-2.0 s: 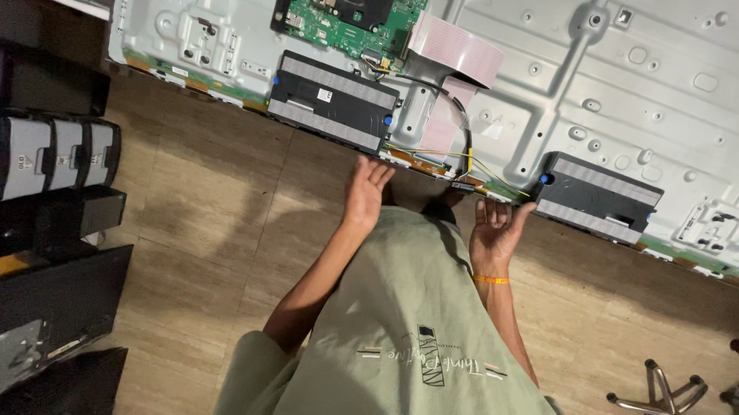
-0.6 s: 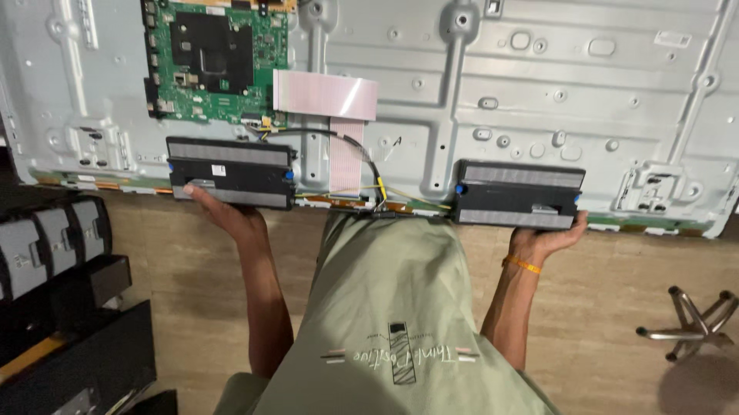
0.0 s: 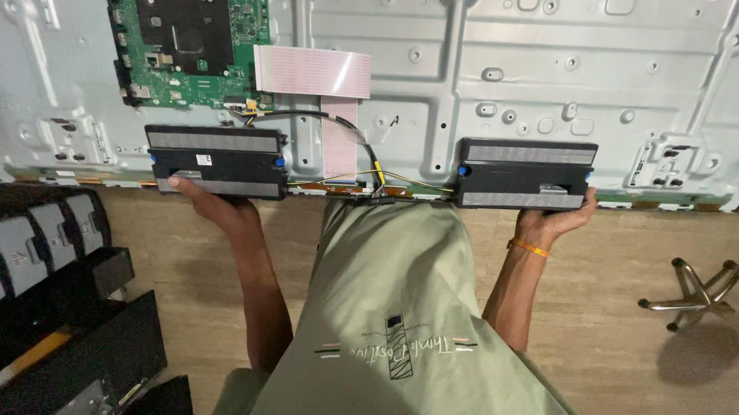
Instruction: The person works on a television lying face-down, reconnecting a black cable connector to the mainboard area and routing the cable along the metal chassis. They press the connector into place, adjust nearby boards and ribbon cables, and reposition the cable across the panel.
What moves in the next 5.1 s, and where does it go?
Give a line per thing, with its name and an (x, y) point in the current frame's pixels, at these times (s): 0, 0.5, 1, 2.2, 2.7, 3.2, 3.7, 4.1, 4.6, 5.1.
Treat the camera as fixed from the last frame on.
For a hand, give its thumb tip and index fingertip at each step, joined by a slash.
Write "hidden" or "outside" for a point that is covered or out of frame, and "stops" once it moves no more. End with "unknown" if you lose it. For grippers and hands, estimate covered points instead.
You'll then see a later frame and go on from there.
pink flat ribbon cable: (314, 71) (314, 71) (314, 71) (314, 71) (314, 71) (329, 71) (330, 84) (331, 74) (328, 81) (327, 81)
left hand: (171, 187)/(180, 152) (170, 184)/(183, 159) (170, 184)/(182, 157) (176, 174)/(187, 147) (192, 171)/(205, 165) (110, 165)/(88, 160) (160, 126)/(140, 112) (202, 139)/(195, 128) (205, 141)/(202, 134) (203, 141)/(203, 136)
right hand: (594, 189)/(581, 168) (593, 190)/(580, 168) (622, 215)/(616, 202) unknown

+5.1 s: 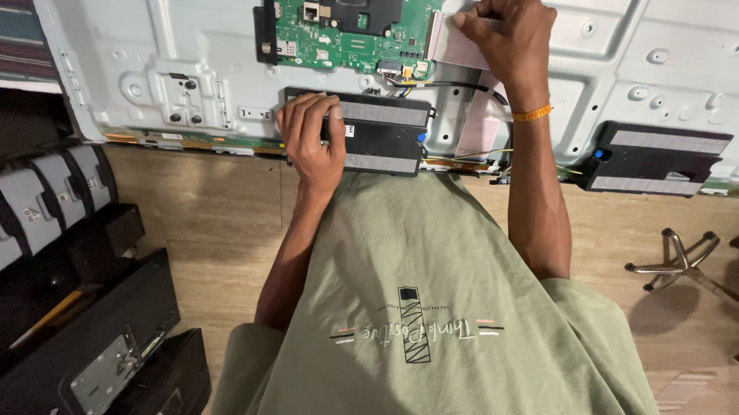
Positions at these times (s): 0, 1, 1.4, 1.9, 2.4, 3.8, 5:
pink flat ribbon cable: (464, 46) (462, 45) (461, 46) (456, 48) (455, 48) (504, 64) (504, 64)
left hand: (335, 107)/(335, 101) (339, 108)/(338, 102) (342, 107)/(340, 104) (342, 106)/(339, 104) (405, 101)/(391, 66) (404, 71)/(401, 50) (517, 169)/(517, 160)
right hand: (463, 17)/(476, 17) (458, 15)/(469, 13) (457, 18)/(473, 16) (447, 27)/(469, 19) (439, 19)/(456, 19) (684, 62)/(684, 54) outside

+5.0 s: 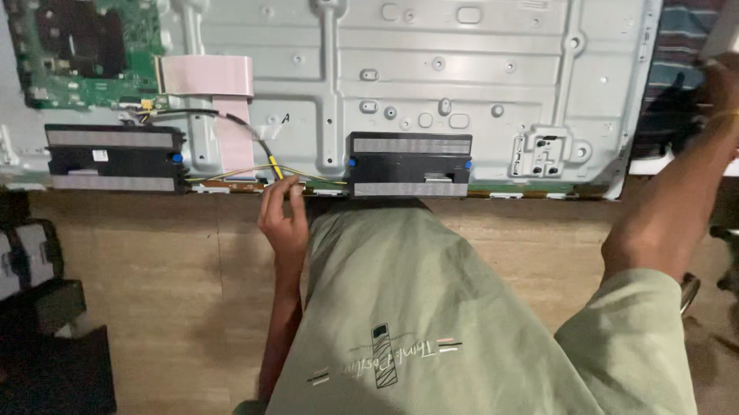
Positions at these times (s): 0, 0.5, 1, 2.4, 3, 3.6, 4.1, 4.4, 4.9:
left hand: (295, 187)/(294, 179) (332, 165)/(331, 156) (310, 221)/(309, 226) (375, 293)/(375, 300) (375, 302)/(376, 310) (383, 284)/(385, 291) stops
right hand: (685, 64)/(701, 50) (436, 104)/(440, 87) (366, 136)/(365, 115) (368, 134)/(369, 114) stops

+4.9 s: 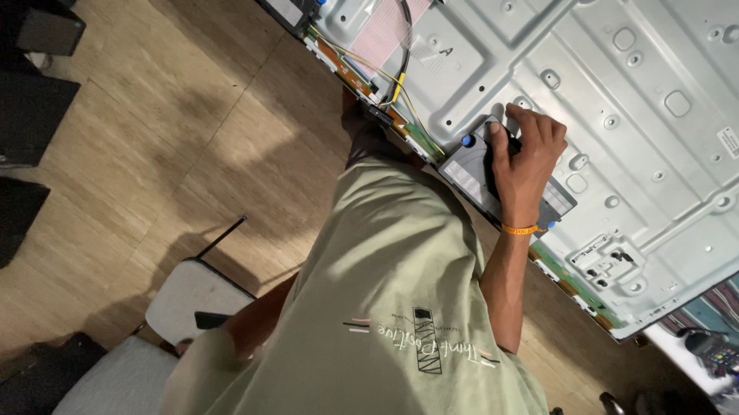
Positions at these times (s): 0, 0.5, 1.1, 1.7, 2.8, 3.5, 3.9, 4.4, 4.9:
small black connector module on black cable: (380, 114) (380, 114) (380, 114) (385, 121) (383, 117) (384, 124) stops
left hand: (361, 243)/(359, 249) (359, 232)/(356, 238) (339, 129)/(337, 127) (378, 112)/(387, 122) outside outside outside stops
right hand: (494, 127)/(508, 109) (493, 125)/(508, 109) (493, 124)/(507, 107) (505, 122)/(515, 111) (376, 134)/(403, 117) (373, 130)/(389, 124) (369, 128)/(397, 119) (506, 151)/(532, 145) (506, 152)/(527, 148)

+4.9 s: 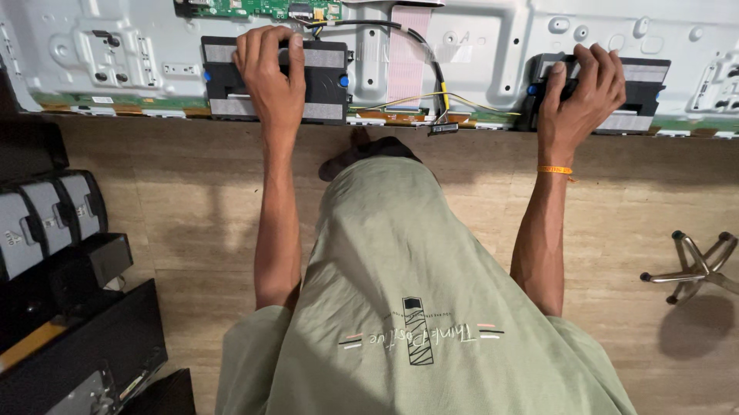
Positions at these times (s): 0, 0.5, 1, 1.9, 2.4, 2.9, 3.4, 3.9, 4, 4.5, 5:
left hand: (300, 38)/(292, 35) (376, 100)/(366, 92) (438, 144)/(438, 119) (428, 120)/(439, 115) (432, 132)/(438, 119) stops

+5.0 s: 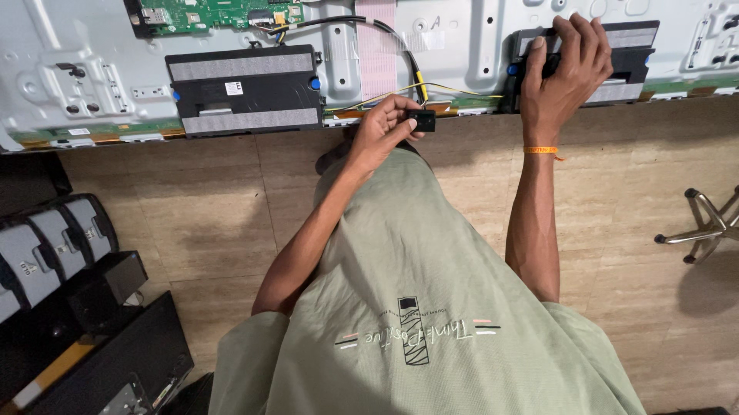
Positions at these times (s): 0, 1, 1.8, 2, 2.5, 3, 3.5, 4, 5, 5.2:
small black connector module on black cable: (421, 121) (421, 119) (423, 120) (423, 120) (423, 119) (431, 116) stops
left hand: (413, 121)/(418, 109) (413, 121)/(418, 107) (414, 121)/(418, 108) (415, 120)/(419, 108) (414, 122)/(418, 109) (423, 121)/(418, 103) (435, 84)/(413, 44) (425, 73)/(411, 36) (425, 85)/(397, 48) (427, 83)/(398, 46)

